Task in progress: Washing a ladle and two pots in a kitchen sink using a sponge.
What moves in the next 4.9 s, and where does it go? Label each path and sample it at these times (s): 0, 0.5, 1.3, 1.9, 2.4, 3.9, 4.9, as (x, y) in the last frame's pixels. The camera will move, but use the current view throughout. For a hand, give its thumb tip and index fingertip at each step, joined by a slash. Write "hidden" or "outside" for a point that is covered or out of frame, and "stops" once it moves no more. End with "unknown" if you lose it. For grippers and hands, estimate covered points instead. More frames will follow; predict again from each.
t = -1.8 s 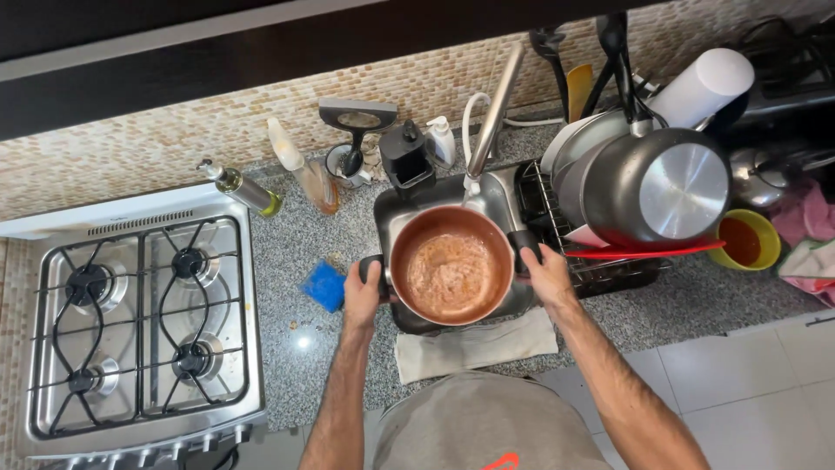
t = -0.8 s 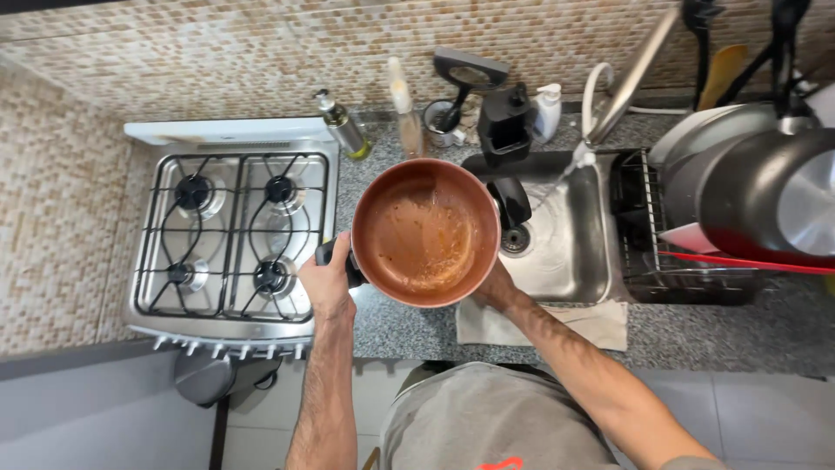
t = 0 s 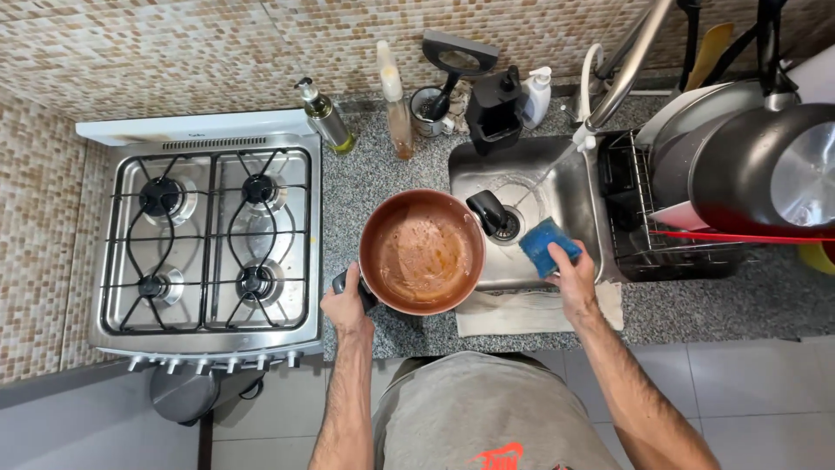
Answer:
copper-lined pot with black handles: (421, 252) (425, 260) (444, 246) (440, 245) (439, 246) (444, 244) (441, 236)
blue and yellow sponge: (548, 247) (433, 168) (410, 170) stops
left hand: (352, 263)/(352, 276) (363, 265)/(361, 278) (383, 242)/(376, 249) (377, 241)/(373, 250) (379, 245)/(373, 254) (386, 233)/(380, 243) (381, 233)/(375, 242)
right hand: (545, 242)/(552, 241) (434, 176)/(441, 160) (462, 270)/(437, 245) (458, 278)/(441, 251) (446, 242)/(435, 211) (438, 275)/(413, 273) (427, 277)/(408, 266)

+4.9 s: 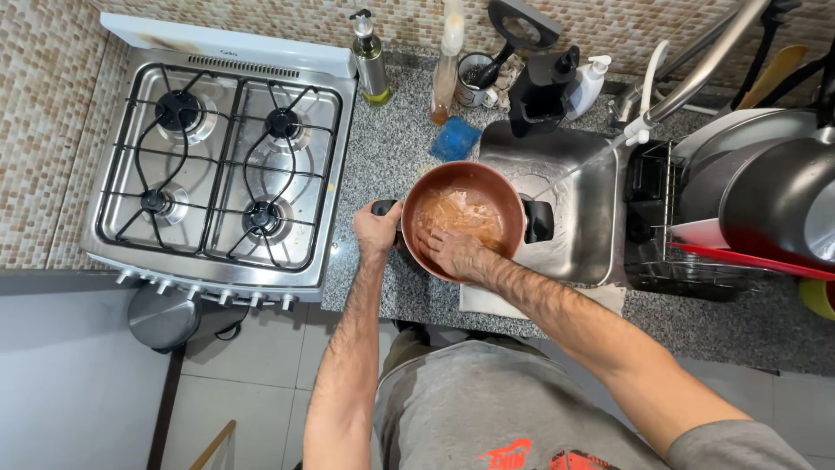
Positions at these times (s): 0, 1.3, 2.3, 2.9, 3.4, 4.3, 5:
copper-lined pot with black handles: (463, 222) (453, 225) (456, 229) (457, 235) (469, 236) (550, 197) (549, 213)
left hand: (403, 209)/(395, 217) (391, 262)/(400, 266) (398, 266)/(400, 270) (398, 263)/(394, 267) (411, 250)/(408, 255) (488, 190)/(481, 186) (484, 185)/(479, 188)
right hand: (439, 261)/(420, 247) (429, 251)/(456, 220) (429, 271)/(421, 260) (443, 282)/(429, 270) (591, 161)/(583, 157) (629, 187)/(639, 179) (622, 220)/(634, 214)

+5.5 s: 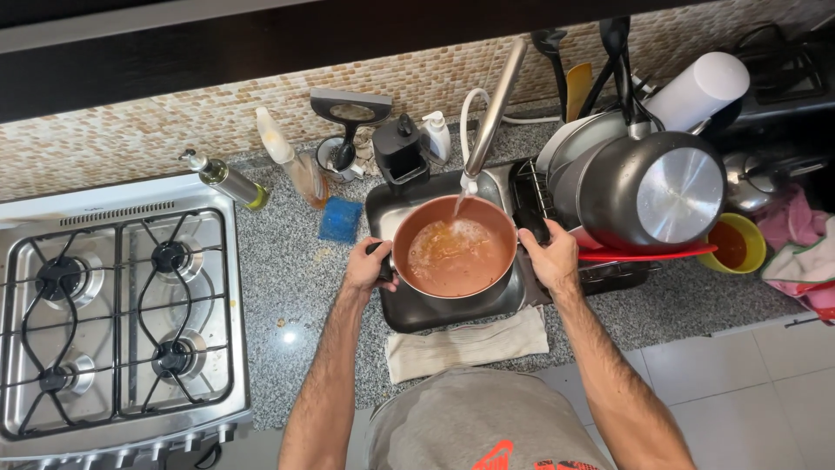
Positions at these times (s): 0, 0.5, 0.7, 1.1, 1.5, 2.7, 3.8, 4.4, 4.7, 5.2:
copper-lined pot with black handles: (454, 247) (449, 248) (454, 244) (462, 235) (459, 229) (416, 287) (353, 308) (355, 300) stops
blue and yellow sponge: (341, 219) (341, 219) (341, 219) (341, 219) (341, 219) (341, 219) (363, 227) (430, 162) (427, 165) (366, 242)
left hand: (388, 241)/(388, 248) (381, 238)/(379, 242) (387, 233)/(382, 229) (385, 256)/(378, 202) (388, 256)/(374, 203) (343, 255)/(343, 254) (282, 302)/(265, 285) (400, 139)/(426, 116) (402, 141)/(420, 128) (298, 266)/(287, 248)
right hand: (520, 234)/(533, 223) (516, 237)/(529, 215) (521, 241)/(528, 213) (529, 250)/(540, 209) (529, 254)/(541, 204) (481, 269)/(480, 263) (361, 240)/(372, 207) (435, 156)/(445, 155) (434, 159)/(443, 158) (379, 247)/(378, 229)

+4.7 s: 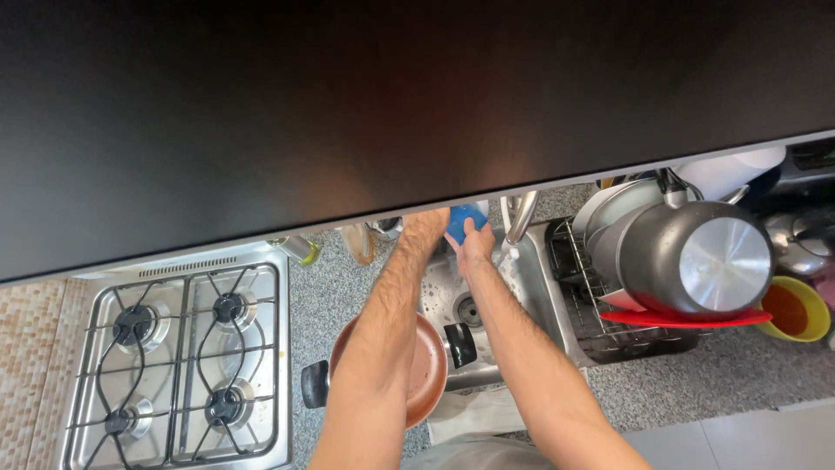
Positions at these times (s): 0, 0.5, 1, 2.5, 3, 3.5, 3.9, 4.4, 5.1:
copper-lined pot with black handles: (393, 369) (393, 369) (380, 359) (368, 359) (371, 360) (372, 362) (369, 358) (375, 352) (383, 362)
blue and yellow sponge: (465, 221) (394, 314) (380, 360) (346, 345) (379, 399) (376, 398) (373, 397) (356, 399) (386, 412)
left hand: (440, 199)/(458, 186) (338, 323)/(328, 304) (340, 340)/(335, 348) (333, 334)/(331, 344) (336, 331)/(330, 340) (337, 333)/(334, 344) (337, 331)/(333, 343) (335, 331)/(332, 342) (359, 330)/(343, 302)
right hand: (471, 215)/(480, 213) (416, 307)/(416, 288) (396, 366)/(391, 354) (376, 364)/(375, 362) (393, 376)/(401, 381) (370, 378)/(380, 385) (393, 389)/(405, 388) (400, 387)/(361, 370) (400, 394)/(398, 389)

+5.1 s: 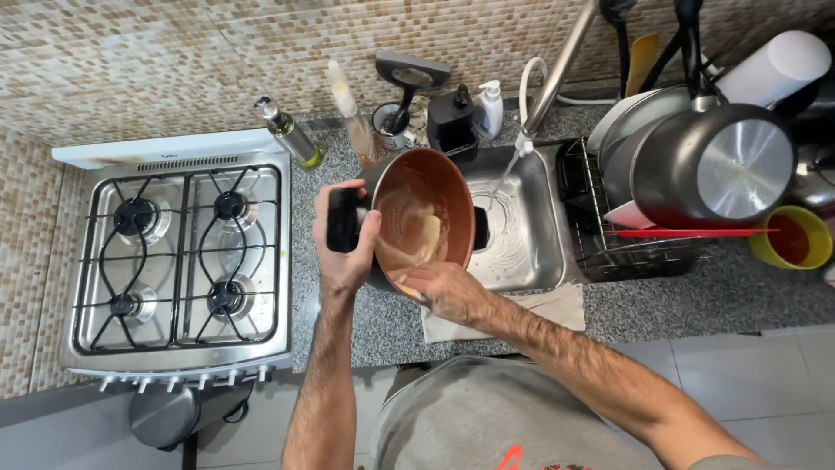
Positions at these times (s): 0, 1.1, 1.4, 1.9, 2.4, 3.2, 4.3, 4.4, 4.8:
copper-lined pot with black handles: (417, 222) (438, 212) (435, 199) (441, 189) (447, 210) (444, 193) (425, 211) (420, 222) (453, 213)
blue and yellow sponge: (410, 286) (426, 284) (434, 259) (446, 219) (458, 181) hidden (436, 249) (446, 240) (451, 205)
left hand: (381, 217)/(367, 188) (436, 246)/(434, 215) (444, 238)/(440, 207) (432, 232)/(429, 197) (438, 202)/(439, 179) (439, 231)/(434, 195) (376, 182)/(363, 137) (395, 155)/(391, 114) (437, 202)/(452, 167)
right hand: (410, 296)/(409, 291) (431, 332)/(404, 270) (423, 320)/(408, 256) (411, 311)/(401, 264) (447, 251)/(437, 205) (413, 279)/(416, 280) (441, 259)/(437, 255) (450, 247)/(444, 239) (468, 216)/(457, 213)

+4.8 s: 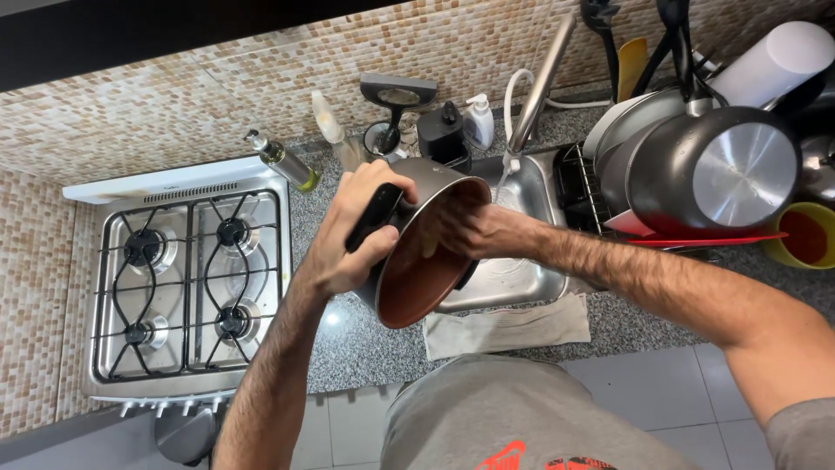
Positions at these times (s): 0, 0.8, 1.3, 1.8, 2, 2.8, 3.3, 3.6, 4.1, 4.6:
blue and yellow sponge: (434, 226) (437, 203) (433, 286) (445, 208) (431, 224) (421, 303) (433, 253) (439, 223) (424, 311) hidden
left hand: (402, 235)/(419, 198) (394, 245)/(404, 212) (413, 257)/(406, 197) (407, 274)/(414, 231) (406, 273)/(408, 233) (407, 269)/(415, 235) (403, 257)/(408, 222) (401, 259)/(406, 224) (400, 265)/(406, 231) (399, 273)/(400, 233)
right hand: (451, 236)/(441, 234) (435, 254)/(437, 234) (436, 296)/(432, 288) (450, 274)/(437, 235) (446, 310)/(421, 243) (433, 296)/(421, 295) (417, 301)/(383, 293) (437, 270)/(423, 255) (429, 353)/(397, 295) (427, 302)/(378, 281)

